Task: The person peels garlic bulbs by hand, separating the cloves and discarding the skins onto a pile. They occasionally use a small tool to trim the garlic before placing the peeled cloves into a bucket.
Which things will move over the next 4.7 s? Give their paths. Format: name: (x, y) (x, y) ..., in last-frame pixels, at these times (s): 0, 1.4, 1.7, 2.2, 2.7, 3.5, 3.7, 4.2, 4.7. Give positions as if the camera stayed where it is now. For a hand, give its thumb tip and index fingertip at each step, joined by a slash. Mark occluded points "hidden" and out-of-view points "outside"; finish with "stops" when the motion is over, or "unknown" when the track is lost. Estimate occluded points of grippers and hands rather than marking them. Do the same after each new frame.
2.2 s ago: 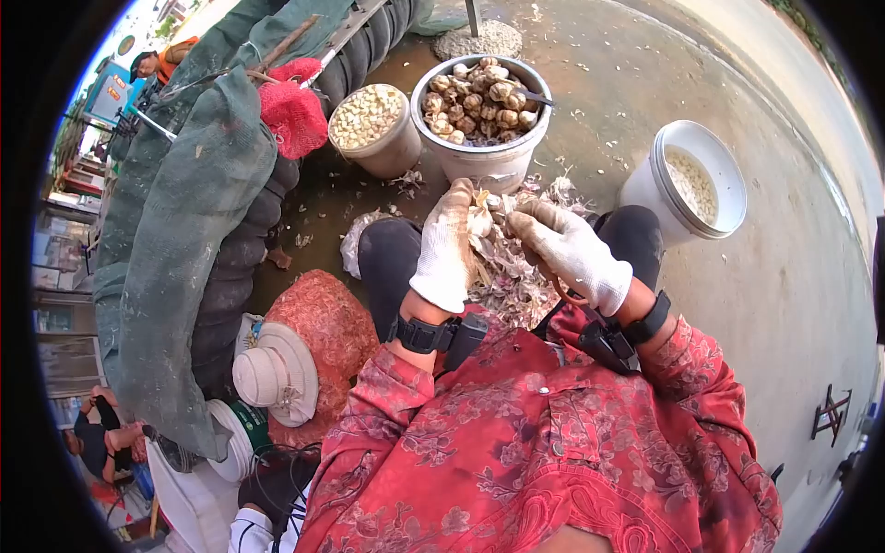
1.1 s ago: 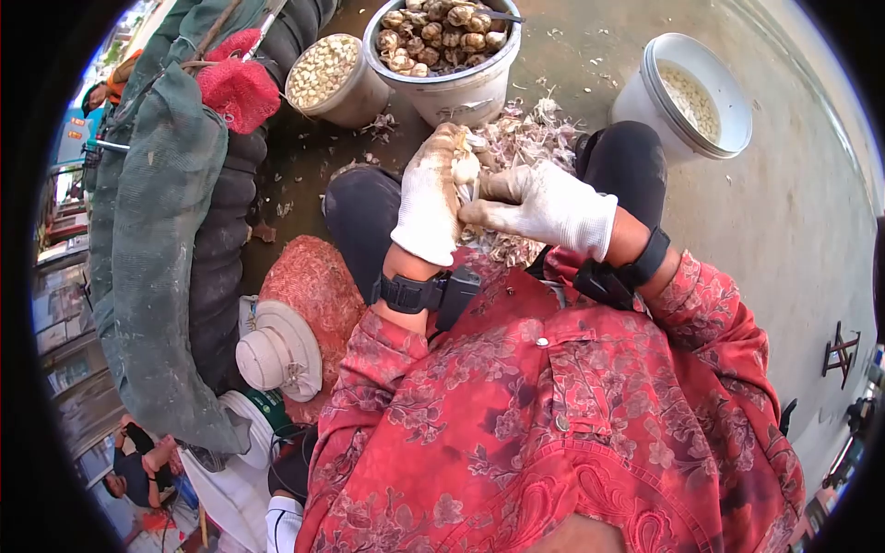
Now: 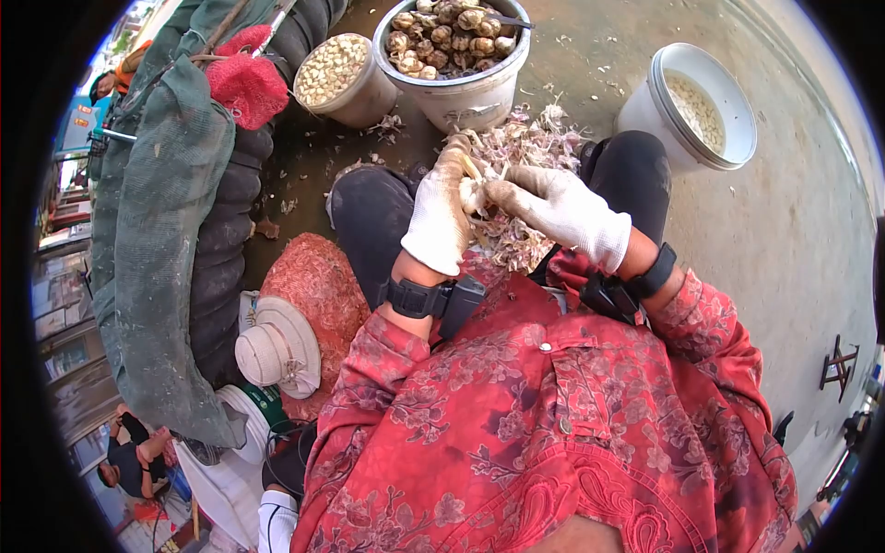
garlic bulb with stem: (472, 192) (493, 189) (486, 189) (471, 182) (480, 188) (484, 197) (465, 184) (477, 196) (476, 208)
left hand: (469, 152)/(482, 160) (482, 160)/(504, 158) (474, 160)/(493, 155) (454, 137)/(481, 147) (473, 158)/(493, 155) (474, 155)/(491, 165) (445, 139)/(477, 155) (458, 150)/(492, 174) (460, 157)/(480, 182)
right hand: (492, 195)/(491, 197) (504, 186)/(495, 207) (488, 223)/(489, 211) (504, 191)/(497, 184) (501, 191)/(492, 187) (497, 244)/(499, 228) (502, 252)/(504, 242) (505, 194)/(493, 191) (485, 203)/(485, 225)

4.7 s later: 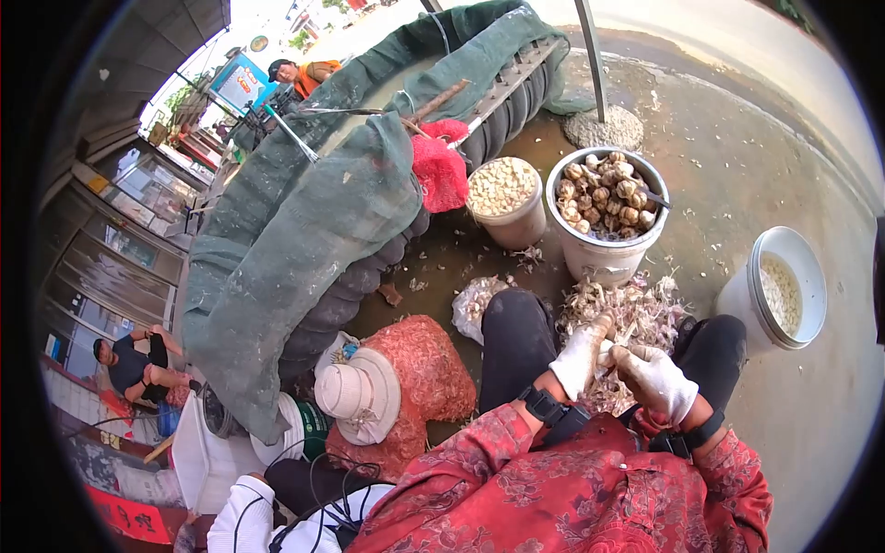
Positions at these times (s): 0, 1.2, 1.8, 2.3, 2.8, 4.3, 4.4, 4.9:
garlic bulb with stem: (606, 353) (602, 367) (605, 363) (606, 360) (594, 333) (573, 202) (578, 201) (596, 194)
left hand: (604, 312)/(612, 335) (607, 335)/(613, 354) (613, 334)/(623, 342) (610, 336)/(622, 346) (595, 300)/(610, 324) (557, 185)/(570, 187) (562, 190)/(575, 191) (583, 185)/(589, 188)
right hand: (616, 351)/(608, 366) (608, 371)/(602, 376) (611, 370)/(602, 374) (604, 381)/(615, 380) (595, 399)/(597, 398) (589, 184)/(588, 202) (583, 198)/(589, 210) (606, 190)/(602, 200)

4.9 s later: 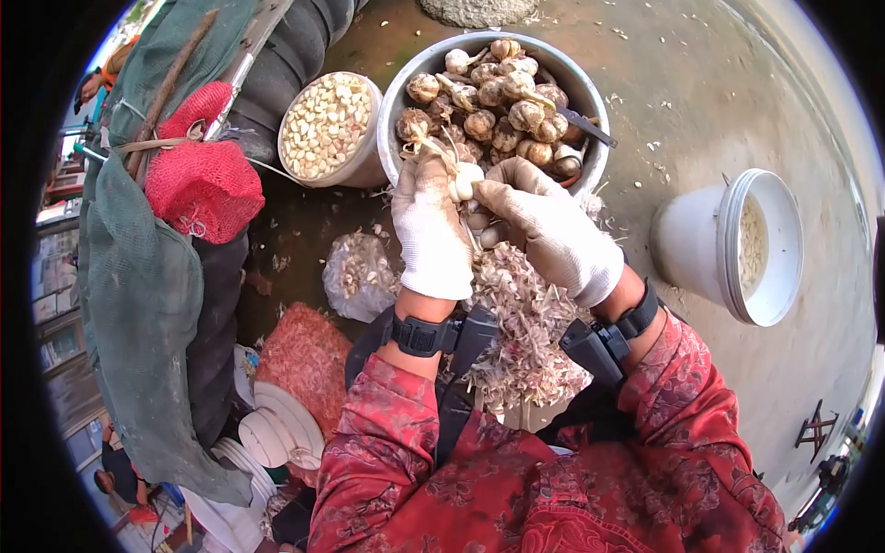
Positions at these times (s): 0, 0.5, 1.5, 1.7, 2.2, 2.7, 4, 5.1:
garlic bulb with stem: (466, 180) (490, 187) (490, 200) (491, 201) (498, 192) (495, 193) (499, 193) (505, 198)
left hand: (433, 160)/(449, 162) (472, 166)/(483, 155) (465, 173)/(482, 169) (459, 170)/(483, 168) (468, 168)/(489, 167) (467, 163)/(498, 179) (478, 167)/(501, 177) (487, 177)/(498, 168)
right hand: (488, 180)/(480, 190) (507, 179)/(507, 197) (506, 181)/(504, 201) (504, 190)/(507, 204) (511, 191)/(517, 193) (506, 203)/(509, 189) (509, 194)/(515, 200) (512, 206)/(523, 197)

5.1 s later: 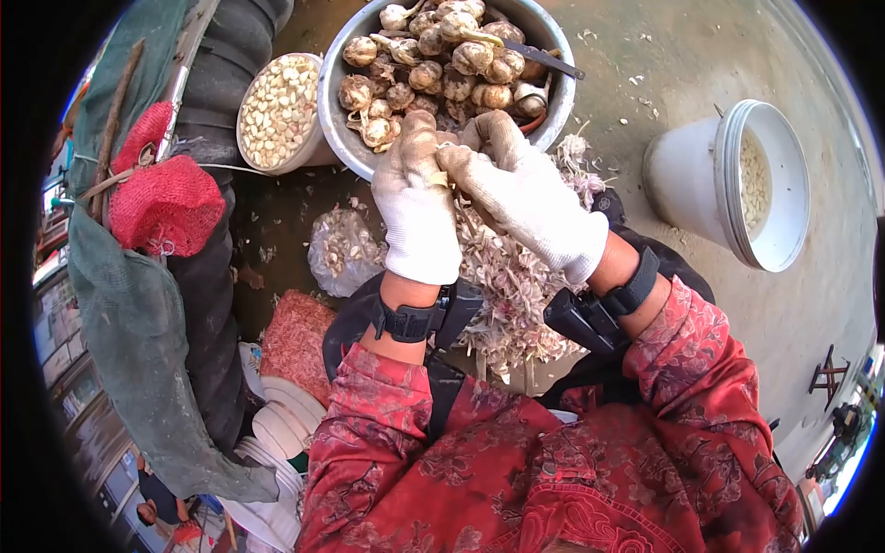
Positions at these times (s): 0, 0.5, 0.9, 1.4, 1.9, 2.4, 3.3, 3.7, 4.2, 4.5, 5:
garlic bulb with stem: (445, 152) (443, 159) (449, 152) (449, 155) (456, 164) (451, 165) (469, 187) (479, 196) hidden hidden hidden
left hand: (419, 133)/(436, 120) (415, 118)/(447, 128) (417, 120)/(438, 123) (413, 126)/(433, 131) (417, 129)/(434, 131) (428, 131)/(443, 130) (452, 140)/(473, 141) (491, 159)/(493, 165) (496, 170)/(493, 157) (489, 170)/(491, 157) (484, 160)/(488, 157)
right hand: (448, 161)/(469, 148) (474, 125)/(459, 144) (443, 160)/(460, 157) (445, 172)/(458, 168) (455, 178)/(467, 151) (451, 178)/(458, 166) (507, 124)/(500, 160) (503, 126)/(502, 150) (508, 137)/(510, 166) stops

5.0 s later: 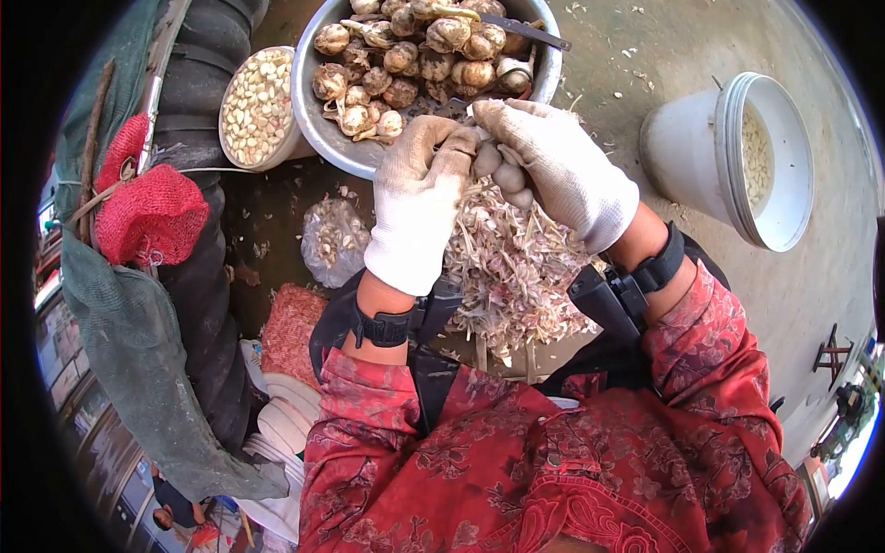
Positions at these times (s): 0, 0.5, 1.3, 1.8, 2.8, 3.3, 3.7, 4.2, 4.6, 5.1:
garlic bulb with stem: hidden (455, 180) (421, 174) (435, 179) (416, 188) (403, 189) (435, 200) (416, 192) (408, 197) (405, 202)
left hand: (461, 143)/(466, 139) (445, 126)/(459, 131) (362, 113)/(426, 128) (382, 127)/(433, 122) (337, 131)/(420, 132) (338, 130)/(406, 126) (396, 126)/(432, 124) (358, 119)/(418, 132) (367, 120)/(410, 131) (375, 136)/(409, 135)
right hand: (485, 108)/(483, 149) (491, 99)/(490, 131) (476, 142)/(480, 161) (449, 164)/(443, 176) (420, 198)/(439, 185) (429, 174)/(435, 197) (424, 179)/(446, 201) (409, 202)/(425, 197) (404, 209)/(399, 174) (403, 218)/(398, 187)

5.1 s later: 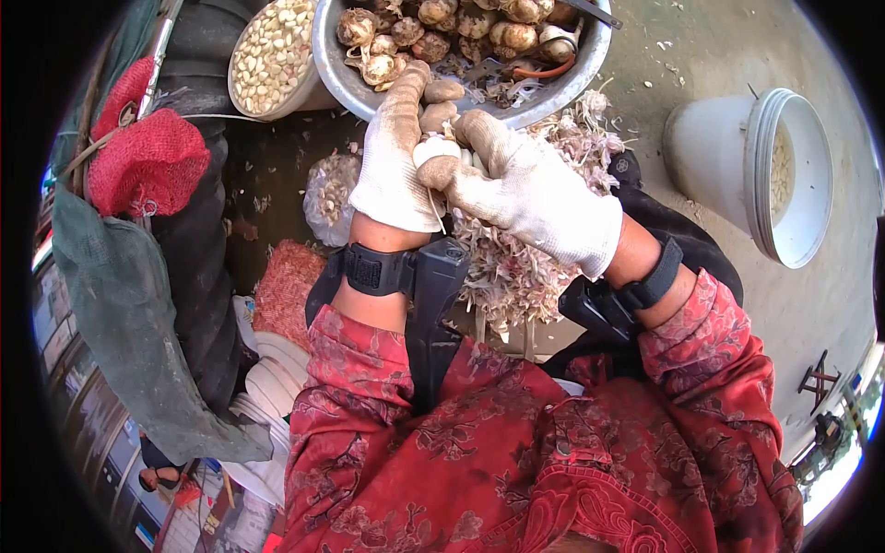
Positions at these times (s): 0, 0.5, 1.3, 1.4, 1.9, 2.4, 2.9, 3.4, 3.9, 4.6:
garlic bulb with stem: (436, 156) (440, 154) (437, 156) (441, 157) (428, 145) (438, 147) (388, 138) (404, 150) (442, 183) (490, 257)
handful of peeled garlic cloves: hidden hidden hidden hidden (471, 155) (493, 168) (516, 137) (572, 111) (803, 177) hidden
left hand: (409, 80)/(446, 86) (407, 79)/(443, 94) (408, 80)/(440, 84) (405, 75)/(439, 80) (386, 76)/(418, 74) (390, 71)/(427, 87) (338, 76)/(370, 88) (349, 80)/(378, 82) (387, 89)/(426, 120) (490, 143)/(512, 163)
right hand: (435, 172)/(428, 139) (443, 164)/(436, 136) (456, 135)/(448, 155) (454, 139)/(448, 156) (471, 120)/(450, 152) (479, 117)/(463, 156) (534, 81)/(488, 100) (604, 59)/(559, 67) (838, 189)/(825, 189) (473, 307)/(475, 254)

